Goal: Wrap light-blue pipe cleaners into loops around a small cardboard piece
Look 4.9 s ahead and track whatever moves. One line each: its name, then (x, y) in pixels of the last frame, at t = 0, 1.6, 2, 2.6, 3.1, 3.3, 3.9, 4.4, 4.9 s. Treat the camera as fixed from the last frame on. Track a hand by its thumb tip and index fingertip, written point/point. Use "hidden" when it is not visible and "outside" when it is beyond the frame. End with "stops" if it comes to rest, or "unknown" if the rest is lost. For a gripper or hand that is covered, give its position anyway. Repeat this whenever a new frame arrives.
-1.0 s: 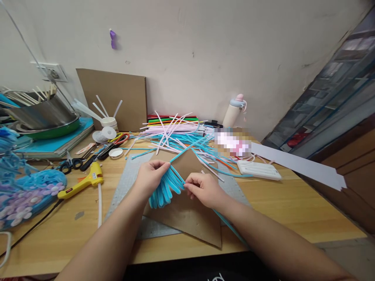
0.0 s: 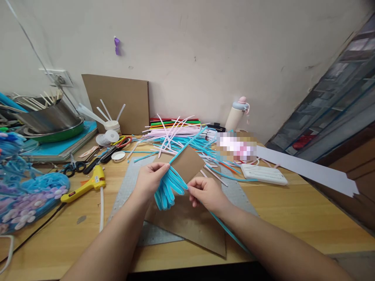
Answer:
light-blue looped pipe cleaner bunch: (170, 188) (170, 213) (171, 230) (167, 218) (168, 203) (170, 200) (173, 190) (172, 192) (174, 245)
small brown cardboard piece: (187, 165) (204, 208) (208, 236) (195, 215) (190, 184) (192, 180) (192, 169) (194, 171) (217, 260)
left hand: (172, 165)/(170, 169) (183, 189)/(181, 193) (188, 207)/(188, 213) (181, 196)/(176, 202) (177, 177)/(173, 185) (177, 174)/(173, 182) (173, 168)/(171, 174) (172, 168)/(170, 175) (194, 222)/(191, 227)
right hand: (187, 187)/(188, 191) (187, 218)/(186, 227) unknown

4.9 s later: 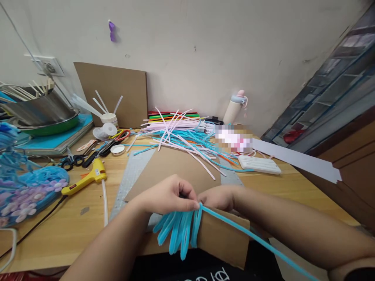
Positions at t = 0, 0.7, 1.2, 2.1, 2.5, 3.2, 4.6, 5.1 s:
light-blue looped pipe cleaner bunch: (181, 227) (177, 217) (176, 208) (178, 183) (175, 189) (177, 214) (178, 182) (172, 195)
small brown cardboard piece: (221, 237) (208, 220) (199, 200) (198, 166) (201, 173) (216, 211) (197, 164) (202, 179)
left hand: (199, 206)/(196, 211) (192, 198)/(187, 203) (187, 183)/(182, 190) (178, 160)/(174, 169) (180, 162)/(175, 171) (195, 187)/(186, 193) (176, 159)/(170, 168) (182, 168)/(173, 176)

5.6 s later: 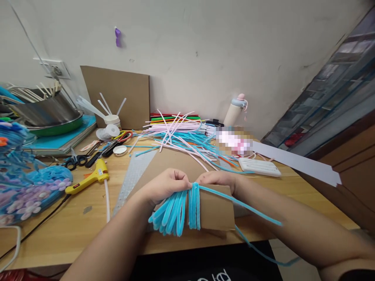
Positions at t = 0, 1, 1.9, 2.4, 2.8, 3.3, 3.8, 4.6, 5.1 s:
light-blue looped pipe cleaner bunch: (176, 210) (179, 199) (179, 183) (174, 202) (178, 208) (177, 206) (184, 203) (190, 195) (189, 195)
small brown cardboard piece: (213, 208) (204, 198) (201, 165) (210, 195) (216, 204) (211, 204) (216, 203) (219, 195) (217, 196)
left hand: (193, 186)/(185, 190) (189, 177)/(183, 183) (179, 159)/(173, 167) (186, 176)/(178, 182) (193, 187)/(184, 191) (192, 185)/(184, 189) (196, 181)/(196, 176) (189, 189)/(198, 173) (196, 189)/(200, 174)

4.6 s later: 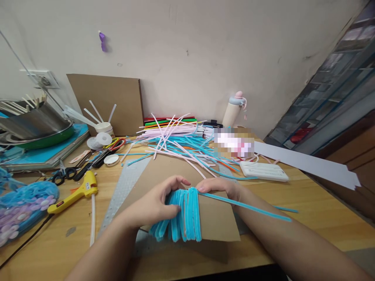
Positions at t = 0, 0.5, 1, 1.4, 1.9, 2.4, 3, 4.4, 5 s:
light-blue looped pipe cleaner bunch: (180, 217) (179, 216) (177, 216) (170, 229) (164, 226) (165, 228) (166, 222) (168, 229) (163, 236)
small brown cardboard piece: (214, 217) (212, 216) (209, 215) (205, 233) (197, 223) (196, 227) (194, 221) (191, 209) (189, 212)
left hand: (179, 210)/(190, 188) (187, 208)/(192, 189) (190, 201)/(191, 189) (192, 205)/(189, 205) (185, 201)/(185, 202) (184, 203)/(183, 209) (182, 195)/(183, 198) (181, 191)/(181, 193) (179, 198)/(182, 203)

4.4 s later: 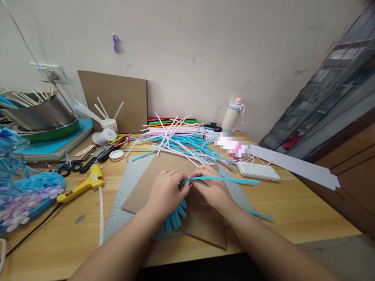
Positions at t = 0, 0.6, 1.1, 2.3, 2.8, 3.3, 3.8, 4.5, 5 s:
light-blue looped pipe cleaner bunch: (175, 215) (173, 219) (171, 228) (177, 205) (178, 209) (184, 205) (189, 201) (190, 202) (184, 205)
small brown cardboard piece: (196, 198) (195, 199) (207, 231) (200, 184) (202, 185) (197, 171) (192, 159) (192, 158) (197, 170)
left hand: (187, 183)/(187, 185) (186, 188)/(188, 192) (194, 199)/(193, 203) (189, 177)/(187, 181) (190, 179)/(183, 185) unknown
right hand: (194, 180)/(192, 180) (197, 184)/(192, 190) (205, 198)/(195, 203) (197, 175)/(193, 179) (199, 174)/(196, 179) (208, 173)/(211, 166) (198, 177)/(204, 168) (201, 177)/(207, 174) (205, 168)/(201, 168)

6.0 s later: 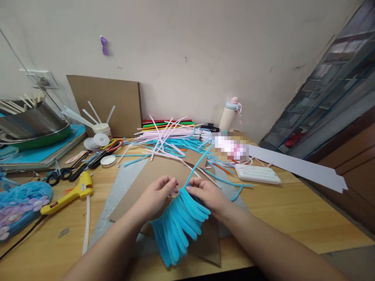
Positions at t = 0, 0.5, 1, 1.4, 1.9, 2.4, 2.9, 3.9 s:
light-blue looped pipe cleaner bunch: (179, 222) (182, 217) (181, 212) (179, 212) (180, 213) (180, 215) (179, 216) (177, 213)
left hand: (178, 180)/(179, 187) (183, 198)/(183, 202) (183, 193)/(183, 196) (180, 193)/(180, 196) (183, 193)/(183, 196) stops
right hand: (185, 188)/(186, 189) (188, 193)/(187, 189) (190, 191)/(188, 189) (188, 194)/(186, 192) (187, 193)/(186, 191) (187, 197)/(187, 195) (186, 196)/(186, 196) (188, 191)/(186, 190)

